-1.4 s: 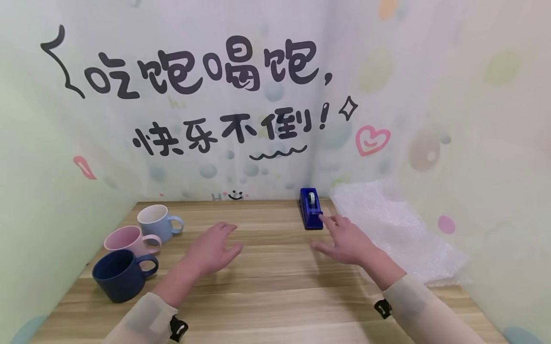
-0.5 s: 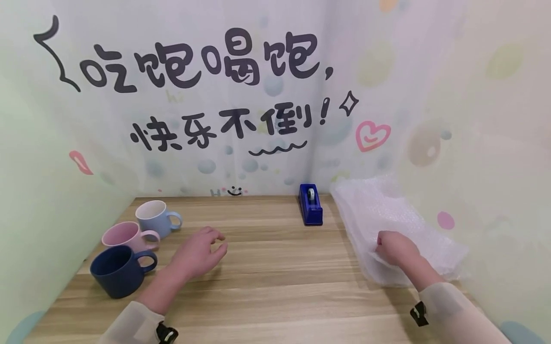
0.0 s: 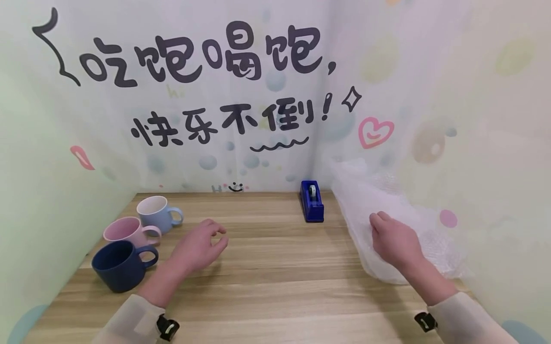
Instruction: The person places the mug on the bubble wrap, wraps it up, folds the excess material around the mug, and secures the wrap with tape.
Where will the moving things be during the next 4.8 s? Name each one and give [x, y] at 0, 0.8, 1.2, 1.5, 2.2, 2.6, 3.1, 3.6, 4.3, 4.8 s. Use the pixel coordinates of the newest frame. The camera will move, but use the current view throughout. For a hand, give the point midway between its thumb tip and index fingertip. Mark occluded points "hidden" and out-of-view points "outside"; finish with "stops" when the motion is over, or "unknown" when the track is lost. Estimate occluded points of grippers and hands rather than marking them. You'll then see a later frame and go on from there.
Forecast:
dark blue mug: [119, 266] [119, 266] [119, 266] [119, 266] [119, 266] [119, 266] [119, 266] [121, 265] [123, 265] [164, 236]
bubble wrap sheet: [383, 222] [274, 244] [267, 266] stops
left hand: [226, 235] [235, 227] [232, 263] [231, 264] [232, 264] [231, 263] [178, 228] [117, 249] [121, 256] [165, 229]
right hand: [377, 229] [316, 263] [305, 265] [307, 259] unknown

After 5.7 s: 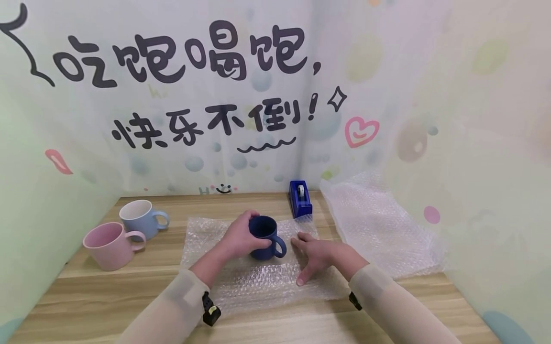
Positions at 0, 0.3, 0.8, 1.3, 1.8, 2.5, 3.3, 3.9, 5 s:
bubble wrap sheet: [257, 268] [257, 268] [257, 268] [257, 268] [256, 270] [252, 272] [248, 270] [251, 270] [269, 276]
left hand: [264, 228] [268, 229] [265, 232] [264, 233] [265, 233] [266, 234] [189, 222] [221, 222] [260, 236]
right hand: [293, 258] [294, 259] [292, 247] [307, 227] [290, 219] [272, 235] stops

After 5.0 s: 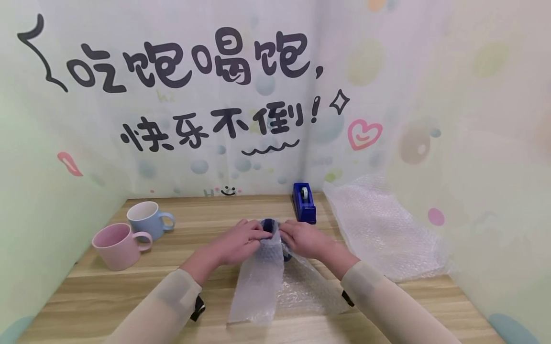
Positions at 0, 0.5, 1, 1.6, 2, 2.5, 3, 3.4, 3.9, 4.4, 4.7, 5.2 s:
bubble wrap sheet: [274, 273] [274, 271] [275, 271] [282, 269] [281, 269] [277, 258] [270, 248] [265, 249] [267, 243] [263, 246] stops
left hand: [264, 237] [264, 241] [263, 243] [261, 240] [260, 241] [259, 242] [262, 240] [260, 235] [262, 230] [259, 224] [260, 231] [261, 243]
right hand: [278, 234] [277, 234] [273, 237] [272, 232] [271, 230] [274, 308] [266, 274] [257, 233] [262, 218] [264, 242] stops

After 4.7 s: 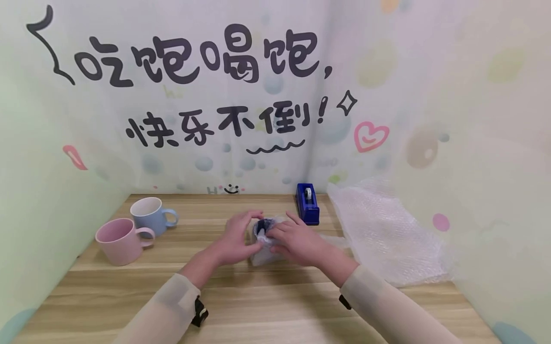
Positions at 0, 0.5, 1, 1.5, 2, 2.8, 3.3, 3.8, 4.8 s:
left hand: [264, 231] [265, 243] [266, 243] [262, 237] [256, 229] [267, 228] [266, 228] [259, 229] [267, 229]
right hand: [269, 244] [267, 244] [270, 241] [277, 229] [280, 234] [272, 249] [276, 244] [272, 229] [269, 229]

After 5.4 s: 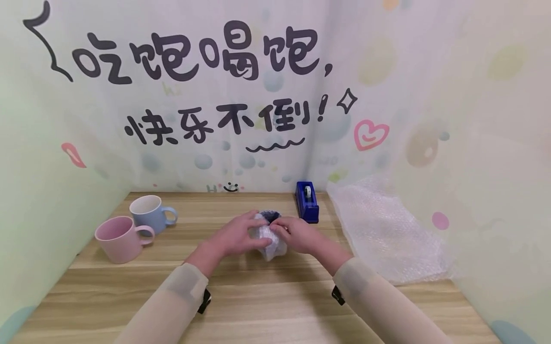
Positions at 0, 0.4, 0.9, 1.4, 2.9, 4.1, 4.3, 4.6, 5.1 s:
strip of clear tape: hidden hidden hidden hidden hidden [309, 206] [312, 221] stops
right hand: [269, 229] [270, 229] [304, 202] [311, 204] [308, 209] [311, 218] [310, 237] [311, 247] [310, 237]

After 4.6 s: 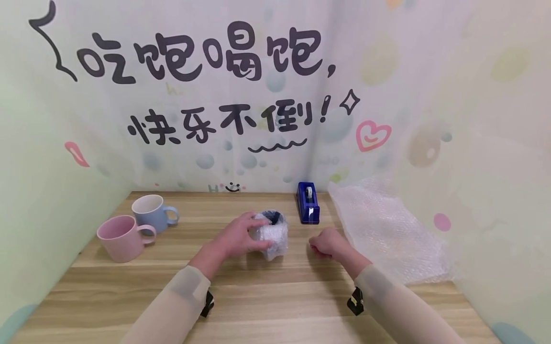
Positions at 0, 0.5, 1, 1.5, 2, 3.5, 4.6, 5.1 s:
strip of clear tape: [313, 225] [313, 224] [311, 214] [312, 219] [297, 208] [271, 206] [274, 219] [274, 223]
right hand: [313, 248] [312, 238] [309, 217] [310, 221] [296, 206] [268, 198] [274, 207] [271, 214]

